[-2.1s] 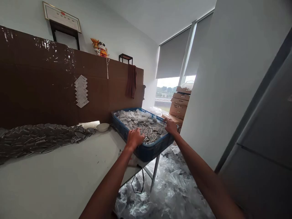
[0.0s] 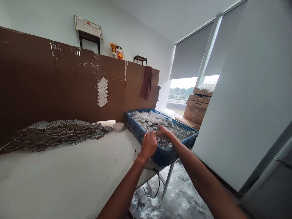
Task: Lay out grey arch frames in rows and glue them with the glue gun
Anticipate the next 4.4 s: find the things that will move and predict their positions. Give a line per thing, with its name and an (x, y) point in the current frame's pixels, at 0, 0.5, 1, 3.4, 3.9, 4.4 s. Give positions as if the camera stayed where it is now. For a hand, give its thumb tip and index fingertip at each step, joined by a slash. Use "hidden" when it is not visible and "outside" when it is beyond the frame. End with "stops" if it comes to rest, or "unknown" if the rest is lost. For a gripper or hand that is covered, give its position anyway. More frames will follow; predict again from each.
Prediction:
bunch of grey arch frames: (158, 134) (152, 114) (91, 142) (88, 159) stops
bunch of grey arch frames: hidden hidden hidden (166, 139) (151, 132) (131, 124)
left hand: (154, 137)/(157, 133) (91, 150)/(97, 145) (46, 170)/(51, 164) unknown
right hand: (155, 136)/(157, 131) (151, 117)/(152, 113) (82, 144)/(83, 138) (162, 140)/(165, 138) unknown

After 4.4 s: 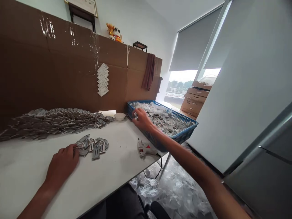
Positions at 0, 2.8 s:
right hand: (134, 119)/(132, 116) (118, 127)/(121, 125)

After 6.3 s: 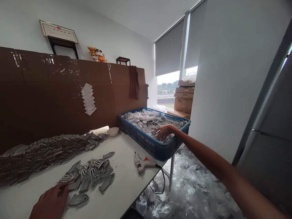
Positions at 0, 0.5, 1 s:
bunch of grey arch frames: hidden (155, 134) (154, 117)

